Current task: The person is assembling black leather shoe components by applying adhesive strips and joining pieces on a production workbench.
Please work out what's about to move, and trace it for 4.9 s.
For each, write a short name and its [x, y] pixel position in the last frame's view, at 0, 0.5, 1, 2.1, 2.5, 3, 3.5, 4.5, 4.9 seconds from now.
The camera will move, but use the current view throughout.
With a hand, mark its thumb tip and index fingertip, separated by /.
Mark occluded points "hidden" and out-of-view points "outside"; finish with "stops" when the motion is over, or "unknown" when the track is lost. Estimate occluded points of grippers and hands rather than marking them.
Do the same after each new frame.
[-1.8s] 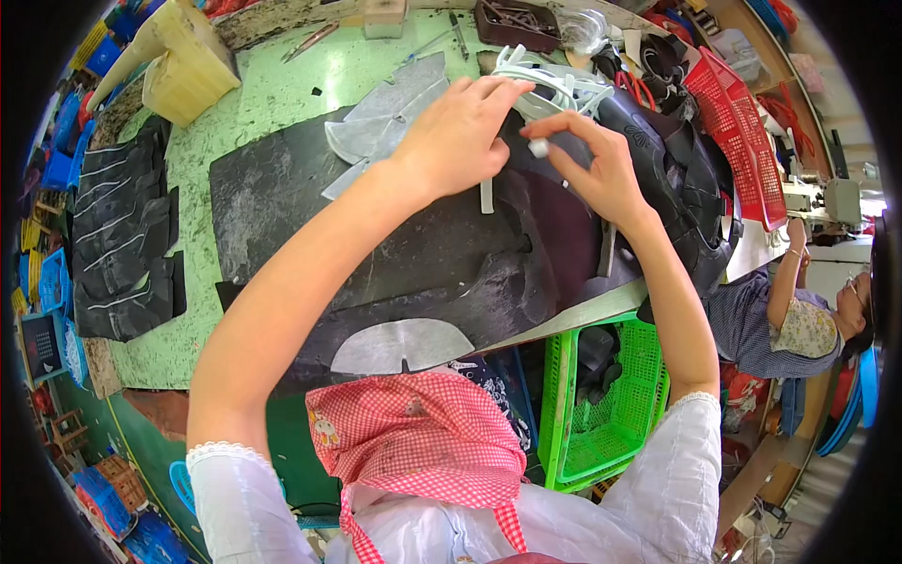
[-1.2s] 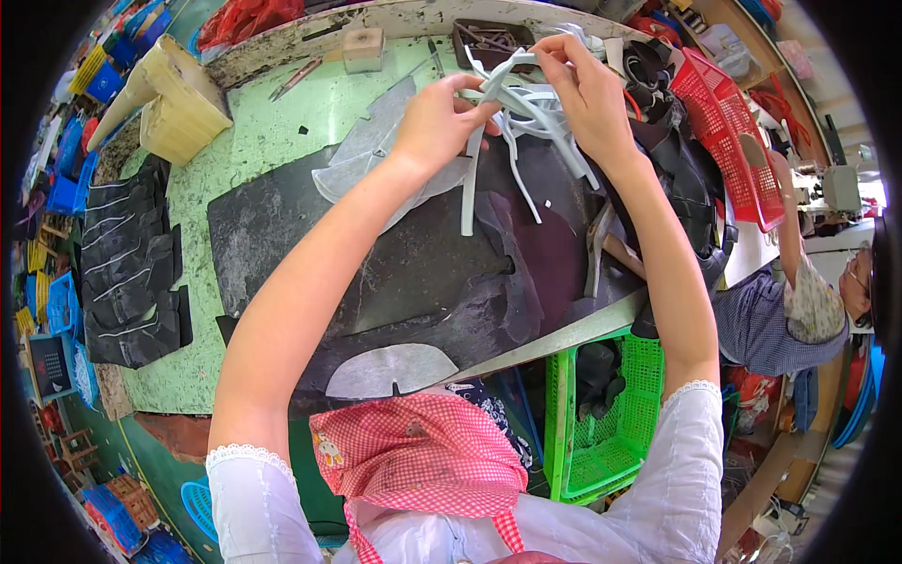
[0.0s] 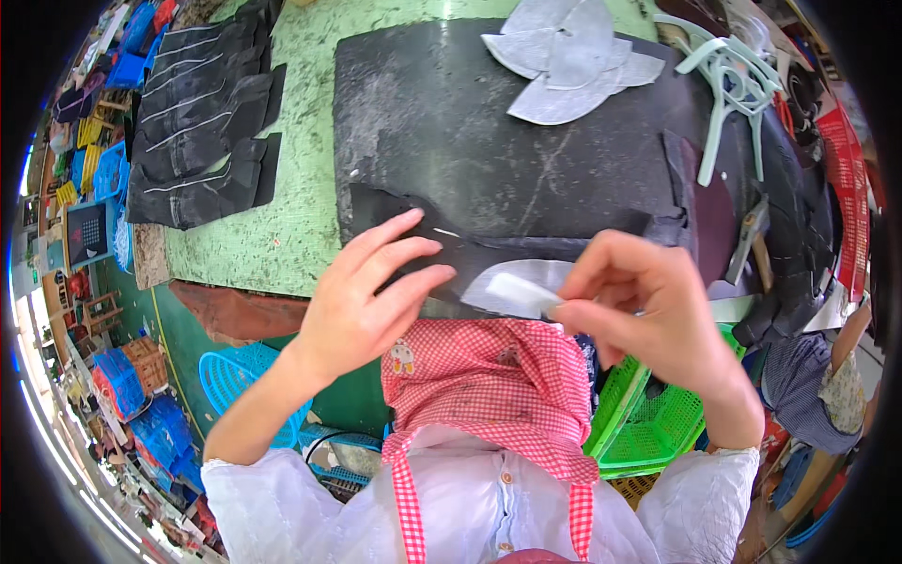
black leather shoe upper: [528, 254] [481, 293] [534, 286] [511, 295] [552, 290] [539, 264] [532, 238] [540, 246] [508, 232]
single pale foam strip: [557, 303] [477, 264] [539, 288] [568, 276] [544, 278] [556, 265] [547, 265] stops
left hand: [411, 291]/[440, 273] [424, 294]/[442, 264] [408, 308]/[458, 271] [546, 363]/[583, 296] [575, 347]/[612, 273] [527, 324]/[581, 285] [528, 333]/[557, 310] [522, 344]/[554, 317] [523, 342]/[556, 317]
right hand: [560, 314]/[567, 299] [481, 263]/[500, 263] [561, 275]/[579, 261] [611, 277]/[627, 260] [648, 262]/[651, 246] [646, 254]/[664, 231] [650, 324]/[643, 301] [663, 353]/[663, 332] [552, 236]/[568, 206]

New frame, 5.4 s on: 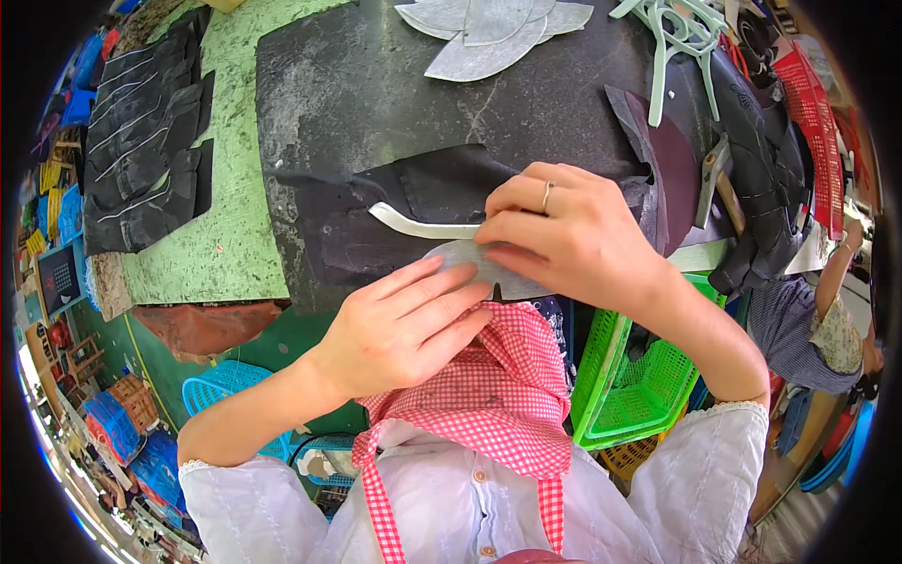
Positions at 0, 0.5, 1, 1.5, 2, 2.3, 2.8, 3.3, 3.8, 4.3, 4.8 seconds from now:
black leather shoe upper: [458, 211] [485, 212] [451, 207] [474, 237] [454, 229] [417, 245] [401, 238] [427, 229] [441, 238] [471, 231] [494, 235]
single pale foam strip: [472, 231] [496, 231] [471, 233] [423, 236] [413, 228] [590, 219] [565, 198] [567, 218] [579, 211] [563, 198] [523, 202]
left hand: [457, 334]/[486, 310] [462, 332]/[498, 308] [475, 316]/[512, 279] [465, 325]/[490, 297] [380, 225]/[361, 193] [342, 228]/[349, 205] [324, 220]/[339, 190] [297, 212]/[326, 197] [318, 301]/[331, 230] [472, 260]/[473, 186] [486, 218]/[503, 188]
right hand: [501, 249]/[506, 238] [621, 333]/[603, 330] [487, 223]/[503, 183] [518, 310]/[498, 249] [466, 292]/[458, 223] [445, 308]/[412, 242] [419, 272]/[385, 211] [388, 302]/[362, 236] [439, 331]/[421, 286] [503, 331]/[474, 299] [574, 234]/[601, 175]

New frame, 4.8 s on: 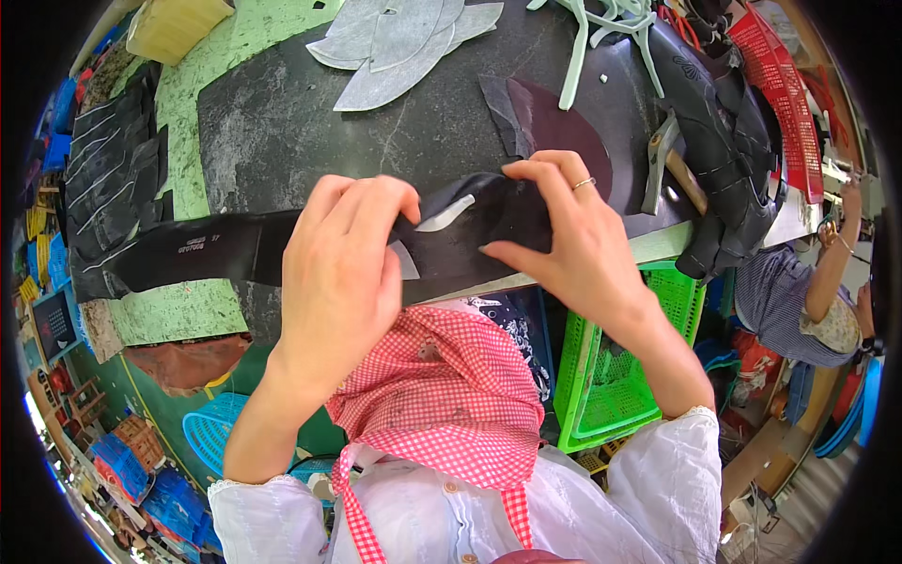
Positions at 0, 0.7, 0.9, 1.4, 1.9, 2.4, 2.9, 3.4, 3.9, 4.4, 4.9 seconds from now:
black leather shoe upper: [416, 254] [402, 226] [388, 230] [406, 244] [328, 259] [364, 232] [339, 227] [360, 256] [344, 240] [372, 259] [379, 178]
single pale foam strip: [445, 216] [447, 239] [448, 246] [451, 226] hidden hidden hidden hidden hidden hidden hidden
left hand: [403, 239]/[410, 208] [449, 212]/[424, 184] [453, 208]/[415, 195] [439, 241]/[452, 204] [416, 270]/[465, 215] [388, 293]/[432, 230] [376, 279]/[398, 243] [287, 286]/[334, 239] [294, 265]/[329, 241] [279, 282]/[309, 262] [311, 252]/[343, 189]
right hand: [506, 239]/[525, 175] [479, 239]/[494, 183] [483, 229]/[499, 199] [510, 215]/[509, 174] [534, 234]/[494, 202] [533, 295]/[503, 221] [471, 304]/[436, 263] [414, 317]/[376, 246] [393, 311]/[355, 252] [511, 315]/[486, 286] [560, 300]/[529, 247]

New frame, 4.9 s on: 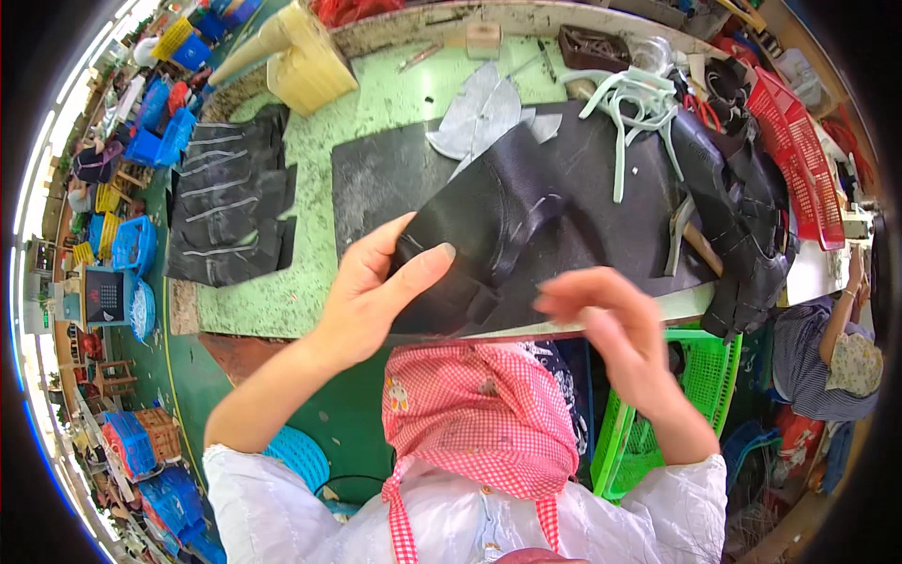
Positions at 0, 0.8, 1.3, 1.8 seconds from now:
black leather shoe upper: [486, 226] [467, 192] [496, 226] [684, 136]
left hand: [445, 258]/[462, 231] [470, 204]/[472, 204] [443, 149]/[487, 187] [709, 180]/[699, 139]
right hand: [586, 308]/[568, 277] [484, 236]/[522, 237] [488, 304]/[489, 270] [645, 259]/[667, 214]

